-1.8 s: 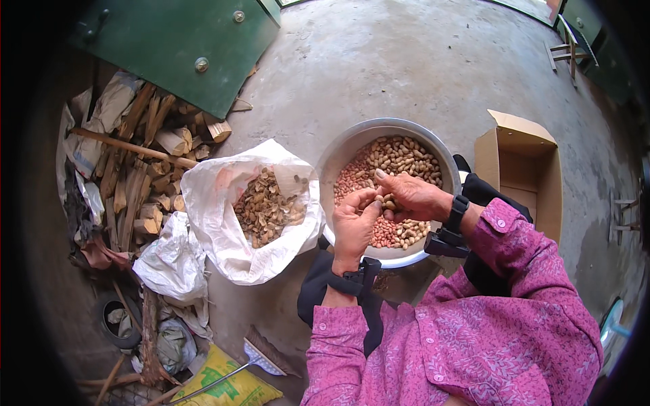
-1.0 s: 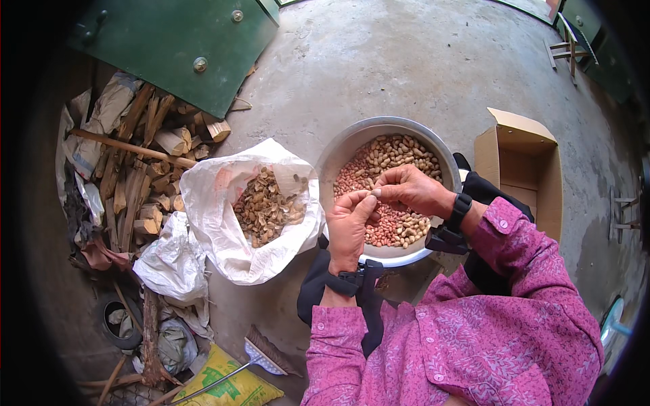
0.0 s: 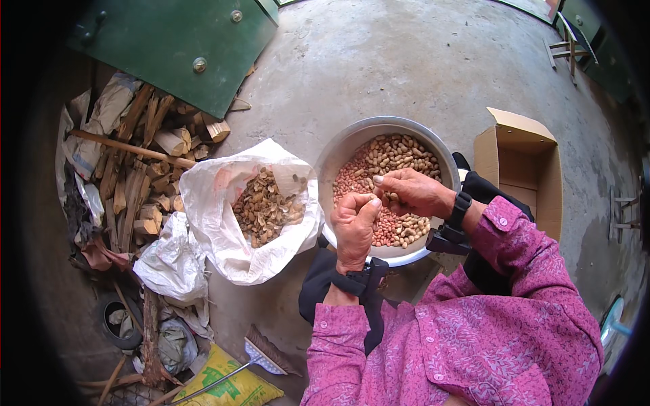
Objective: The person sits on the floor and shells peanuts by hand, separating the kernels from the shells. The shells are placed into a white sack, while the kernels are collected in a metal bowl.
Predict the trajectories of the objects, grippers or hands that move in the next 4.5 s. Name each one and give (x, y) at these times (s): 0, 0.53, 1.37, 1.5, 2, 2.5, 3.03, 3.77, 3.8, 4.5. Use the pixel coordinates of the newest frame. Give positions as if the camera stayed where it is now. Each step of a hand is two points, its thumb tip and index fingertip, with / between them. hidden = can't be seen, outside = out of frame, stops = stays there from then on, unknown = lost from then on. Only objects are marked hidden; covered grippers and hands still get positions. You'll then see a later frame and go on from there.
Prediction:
peanut pod: (374, 196) (374, 188) (377, 181) (380, 185) (375, 186) (376, 177) (370, 184) (376, 188) stops
handful of unshelled peanuts: (391, 198) (394, 192) (400, 181) (395, 196) hidden hidden hidden hidden hidden hidden
left hand: (376, 200)/(375, 201) (378, 189)/(377, 193) (382, 185)/(382, 184) (384, 188)/(384, 186) (381, 191)/(381, 187) (375, 186)/(376, 175) (368, 188)/(368, 182) (379, 193)/(373, 185) stops
right hand: (378, 180)/(380, 197) (379, 184)/(378, 197) (386, 174)/(382, 178) (387, 193)/(377, 184) (377, 179)/(387, 201) (382, 165)/(376, 190) (381, 186)/(379, 184) (388, 192)/(384, 189) (389, 192)/(385, 190) (385, 186)/(386, 185)

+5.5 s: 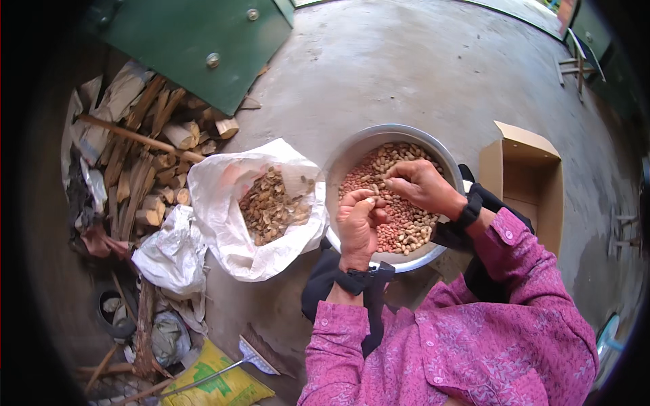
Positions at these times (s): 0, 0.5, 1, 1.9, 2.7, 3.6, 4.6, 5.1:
peanut pod: hidden hidden hidden (379, 182) (371, 190) (379, 199) (382, 185) (383, 189)
handful of unshelled peanuts: hidden hidden (409, 184) (398, 196) hidden hidden hidden hidden
left hand: (370, 198)/(369, 191) (262, 208)/(274, 203) (354, 183)/(352, 175) (371, 184)/(371, 174) (369, 196)/(368, 189) (377, 201)/(378, 200) (374, 191)/(373, 185) (379, 196)/(380, 196)
right hand: (393, 183)/(393, 183) (390, 195)/(388, 190) (419, 143)/(389, 170) (391, 182)/(384, 186) (377, 190)/(374, 190) (385, 204)/(389, 204) (394, 178)/(388, 187) (392, 181)/(391, 192)

